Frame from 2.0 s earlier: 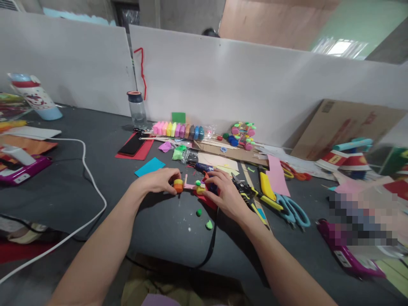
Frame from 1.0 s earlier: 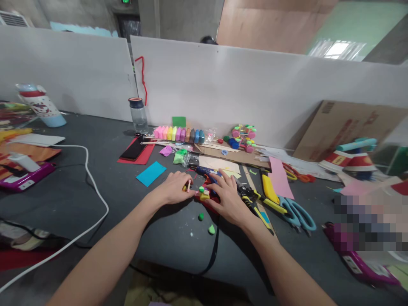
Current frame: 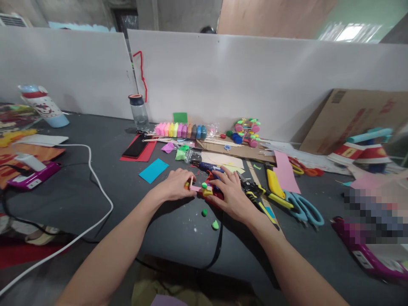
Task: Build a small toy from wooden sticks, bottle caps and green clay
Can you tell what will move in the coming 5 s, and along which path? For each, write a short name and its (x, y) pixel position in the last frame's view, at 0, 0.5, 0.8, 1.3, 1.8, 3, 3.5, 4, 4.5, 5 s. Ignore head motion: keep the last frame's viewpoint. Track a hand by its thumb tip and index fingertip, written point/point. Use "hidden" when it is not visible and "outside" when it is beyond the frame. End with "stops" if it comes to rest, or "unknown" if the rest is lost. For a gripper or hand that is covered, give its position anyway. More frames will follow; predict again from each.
pink stick toy with orange and yellow bottle-cap wheels: (197, 189) (198, 189) (197, 189) (198, 188) (196, 187) (206, 179) (209, 182) (208, 183) (205, 180) (198, 183)
left hand: (197, 190)/(194, 183) (198, 188)/(194, 183) (196, 190)/(194, 182) (199, 188)/(195, 183) (188, 188)/(187, 181) (205, 184)/(202, 179) (208, 192)/(204, 184) (209, 193)/(204, 184) (202, 183)/(199, 178) (195, 180)/(195, 175)
right hand: (208, 194)/(207, 186) (208, 193)/(207, 187) (208, 193)/(207, 187) (208, 193)/(206, 187) (208, 193)/(207, 187) (216, 183)/(212, 177) (209, 185)/(207, 186) (209, 186)/(204, 186) (230, 175)/(226, 167) (220, 179)/(219, 175)

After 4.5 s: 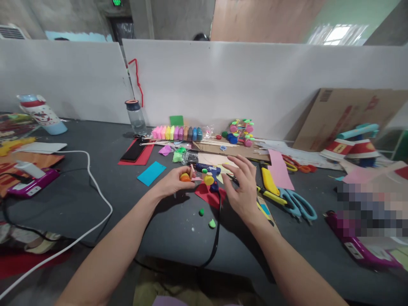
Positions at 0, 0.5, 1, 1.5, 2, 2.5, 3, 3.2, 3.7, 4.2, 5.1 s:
dark green clay ball: (201, 212) (201, 212) (201, 212) (201, 212) (206, 199) (211, 187) hidden hidden hidden (211, 198) (209, 194)
left hand: (198, 183)/(195, 179) (192, 180)/(192, 176) (188, 183)/(189, 172) (174, 155)/(173, 152) (170, 157)/(172, 156) (216, 191)/(211, 185) (217, 189)/(215, 195) (218, 192)/(217, 195) (212, 194)/(207, 197) (214, 197)/(212, 200) (209, 192)/(208, 196)
right hand: (224, 175)/(219, 167) (214, 179)/(214, 175) (210, 184)/(210, 179) (214, 182)/(213, 184) (199, 212)/(202, 211) (215, 187)/(207, 184) (212, 192)/(206, 186) (213, 193)/(205, 188) (208, 196)/(201, 191) (209, 200)/(202, 194) (209, 197)/(204, 191)

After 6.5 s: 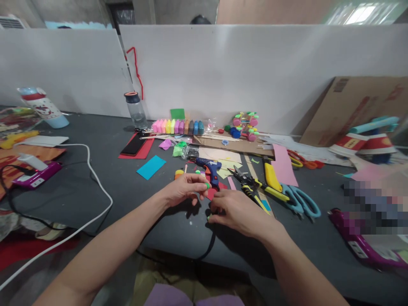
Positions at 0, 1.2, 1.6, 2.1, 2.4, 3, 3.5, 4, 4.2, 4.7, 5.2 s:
light green clay piece: hidden (213, 188) (210, 189) (209, 192) (209, 190) (210, 185) (210, 185) (209, 185) (209, 186) (211, 187) (220, 180)
left hand: (209, 187)/(207, 187) (215, 192)/(210, 192) (216, 196)/(210, 194) (214, 188)/(209, 190) (212, 183)/(209, 190) (214, 184)/(209, 187) (213, 183)/(209, 188) (213, 188)/(208, 190) (214, 192)/(210, 191) (214, 192)/(209, 190) (214, 207)/(210, 205)
right hand: (210, 218)/(215, 216) (215, 189)/(210, 190) (212, 189)/(210, 191) (209, 192)/(202, 181) (209, 192)/(203, 182) (208, 189)/(205, 185) (209, 189)/(204, 184) (210, 186)/(205, 185) (210, 187)/(204, 183) (211, 189)/(206, 184) (218, 180)/(216, 180)

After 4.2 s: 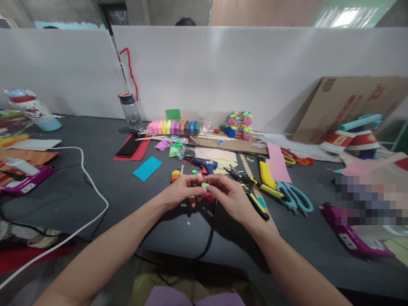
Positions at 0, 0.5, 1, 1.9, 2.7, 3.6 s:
light green clay piece: (205, 185) (207, 186) (216, 179) hidden hidden hidden
left hand: (210, 191)/(207, 190) (210, 191)/(206, 189) (211, 206)/(206, 204) (202, 146)/(224, 144) (195, 159)/(215, 152) (187, 155)/(207, 145)
right hand: (207, 186)/(201, 183) (207, 189)/(202, 184) (214, 179)/(212, 179) (211, 170)/(209, 146) (200, 171)/(208, 141) (185, 168)/(196, 137)

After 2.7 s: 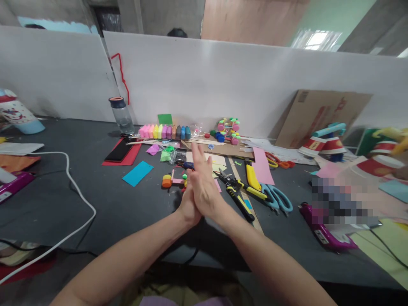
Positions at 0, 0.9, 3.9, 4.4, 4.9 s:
left hand: (184, 165)/(204, 157) (176, 161)/(195, 151) (178, 164)/(202, 156) (178, 163)/(196, 153) (192, 168)/(208, 161)
right hand: (188, 177)/(196, 148) (174, 174)/(185, 144) (189, 177)/(190, 150) (183, 180)/(185, 153) (191, 175)/(192, 157)

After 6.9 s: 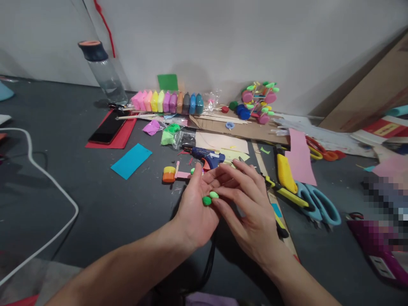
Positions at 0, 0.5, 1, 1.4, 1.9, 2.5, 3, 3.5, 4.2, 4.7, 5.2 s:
dark green clay ball: (207, 201) (211, 201) (211, 204) (213, 204) (238, 188) (243, 185) (244, 186) (245, 188) (248, 191) (250, 191) (252, 192)
light green clay piece: (214, 195) (214, 194) (212, 197) (212, 197) (238, 183) (253, 184) (252, 186) stops
left hand: (200, 164)/(227, 166) (208, 168)/(231, 168) (208, 168)/(232, 167) (209, 164)/(230, 172) (239, 177)/(240, 184) (249, 188)/(246, 179) (247, 184)/(251, 180) (248, 187)/(254, 180) (251, 184)/(249, 178) (249, 185)/(249, 182) (247, 194)/(258, 184)
right hand: (216, 197)/(211, 193) (220, 195)/(212, 191) (220, 198)/(210, 192) (213, 206)/(208, 192) (237, 189)/(235, 178) (251, 187)/(249, 183) (251, 189)/(250, 186) (253, 190)/(249, 185) (248, 197)/(243, 172) (246, 195)/(249, 188) (248, 194)/(249, 191)

